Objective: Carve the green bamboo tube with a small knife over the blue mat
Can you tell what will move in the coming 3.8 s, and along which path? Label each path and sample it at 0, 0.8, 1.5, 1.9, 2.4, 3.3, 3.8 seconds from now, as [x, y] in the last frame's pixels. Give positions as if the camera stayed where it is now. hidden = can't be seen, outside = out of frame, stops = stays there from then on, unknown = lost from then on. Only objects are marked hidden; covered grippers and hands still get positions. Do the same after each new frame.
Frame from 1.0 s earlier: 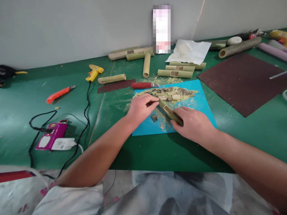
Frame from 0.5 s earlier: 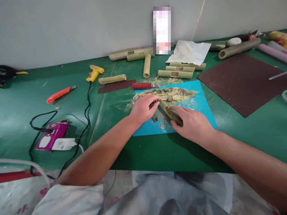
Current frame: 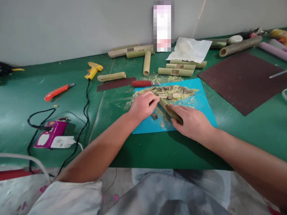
small dark brown sandpaper piece: [152, 102] [155, 107] [153, 103] [154, 104] [156, 107] [158, 108] [152, 104]

